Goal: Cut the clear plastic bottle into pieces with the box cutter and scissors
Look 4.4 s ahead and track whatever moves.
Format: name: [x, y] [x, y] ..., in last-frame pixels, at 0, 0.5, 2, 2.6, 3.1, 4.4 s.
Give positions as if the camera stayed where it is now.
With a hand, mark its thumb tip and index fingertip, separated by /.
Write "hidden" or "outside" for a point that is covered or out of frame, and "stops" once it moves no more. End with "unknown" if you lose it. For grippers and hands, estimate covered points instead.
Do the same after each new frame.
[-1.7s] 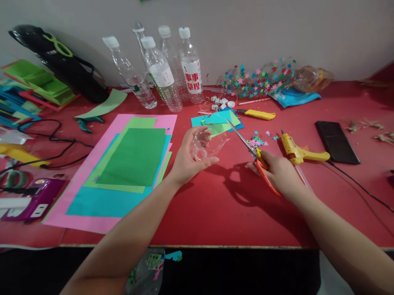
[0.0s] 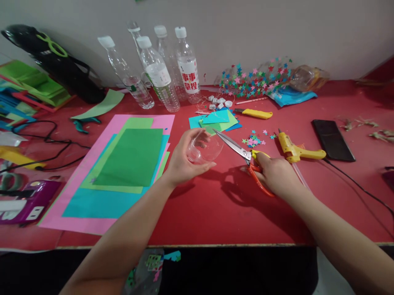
clear plastic bottle top: [205, 147] [207, 151] [202, 156] [202, 153] [202, 156] [196, 141]
scissors with yellow and red handles: [249, 157] [250, 157] [250, 159] [249, 159] [250, 159] [253, 149]
left hand: [217, 167]/[207, 131] [216, 172]/[211, 133] [203, 181]/[214, 145] [207, 175]/[212, 141] [203, 180]/[213, 144] [203, 151]/[197, 124]
right hand: [244, 164]/[256, 167] [246, 163]/[258, 166] [246, 167]/[257, 164] [246, 167]/[257, 164] [245, 167]/[256, 165] [249, 156]/[259, 159]

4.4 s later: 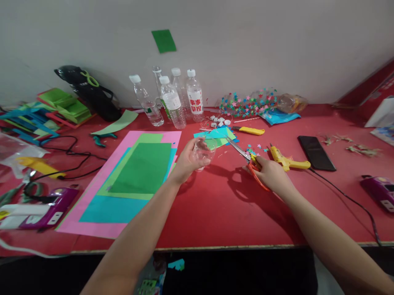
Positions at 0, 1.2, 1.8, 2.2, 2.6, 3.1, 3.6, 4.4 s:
clear plastic bottle top: [203, 153] [200, 158] [209, 166] [211, 167] [211, 167] [210, 167] [208, 172] [190, 149]
scissors with yellow and red handles: [249, 160] [248, 163] [246, 172] [245, 172] [245, 172] [246, 171] [248, 172] [240, 167]
left hand: [209, 161]/[203, 140] [191, 147]/[207, 149] [200, 169]/[215, 155] [201, 174]/[215, 152] [201, 175]/[216, 153] [199, 171]/[216, 156] [194, 170]/[218, 162] [176, 135]/[194, 142]
right hand: [246, 166]/[255, 169] [243, 169]/[257, 172] [243, 178]/[250, 180] [245, 180]/[251, 177] [246, 180]/[252, 178] [243, 177]/[254, 177] [244, 177]/[255, 178] [247, 173]/[251, 168]

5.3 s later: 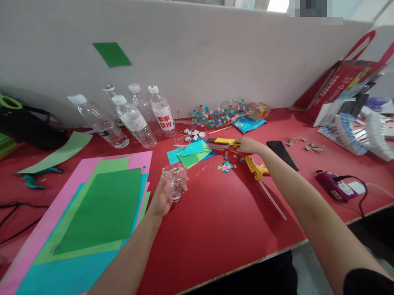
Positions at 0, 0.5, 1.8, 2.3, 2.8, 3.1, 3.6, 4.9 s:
clear plastic bottle top: [175, 181] [182, 180] [239, 163] [222, 187] [185, 190] [203, 188] [194, 181] [198, 182]
scissors with yellow and red handles: [227, 147] [222, 143] [222, 143] [222, 143] [222, 143] [222, 143] [222, 143] [233, 138]
left hand: [166, 175]/[181, 171] [182, 180]/[183, 167] [253, 274]/[261, 271] [165, 234]/[168, 217] [203, 197]/[183, 181] [225, 188]/[197, 175] [214, 182]/[192, 163] [207, 192]/[193, 173]
right hand: [233, 149]/[234, 146] [217, 149]/[217, 142] [238, 167]/[239, 155] [221, 193]/[219, 174] [212, 191]/[213, 196] [199, 223]/[181, 215] [214, 198]/[202, 187] [235, 152]/[235, 148]

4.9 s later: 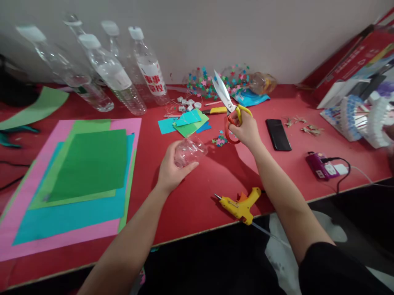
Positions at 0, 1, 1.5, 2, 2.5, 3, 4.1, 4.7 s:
clear plastic bottle top: [190, 152] [168, 148] [178, 155] [191, 161] [200, 160] [205, 164] [187, 149] [193, 156]
scissors with yellow and red handles: [231, 109] [174, 141] [182, 145] [189, 147] [226, 135] [223, 141] [232, 139] [222, 148]
yellow hot glue gun: [240, 208] [239, 209] [258, 145] stops
left hand: [198, 163]/[185, 143] [163, 155]/[172, 141] [175, 160]/[185, 146] [188, 168]/[195, 150] [204, 173]/[195, 150] [209, 175]/[201, 154] [178, 141]/[195, 140] [183, 146]/[200, 148]
right hand: [232, 126]/[233, 121] [247, 209]/[234, 204] [268, 150]/[257, 144] [205, 166]/[197, 154] [220, 156]/[222, 152] [213, 165]/[219, 158] [213, 156]/[221, 153] [203, 171]/[214, 163]

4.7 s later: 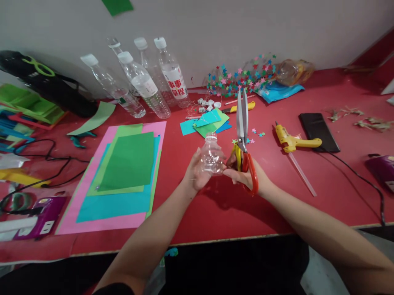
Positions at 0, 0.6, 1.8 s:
scissors with yellow and red handles: [243, 147] [236, 157] [254, 140]
right hand: [221, 172]/[234, 164] [221, 172]/[235, 165] [233, 160]/[241, 154]

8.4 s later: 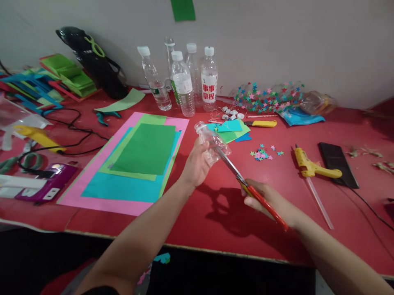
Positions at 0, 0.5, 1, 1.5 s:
right hand: [242, 201]/[248, 200] [237, 199]/[248, 202] [234, 195]/[251, 202] [235, 196]/[250, 203]

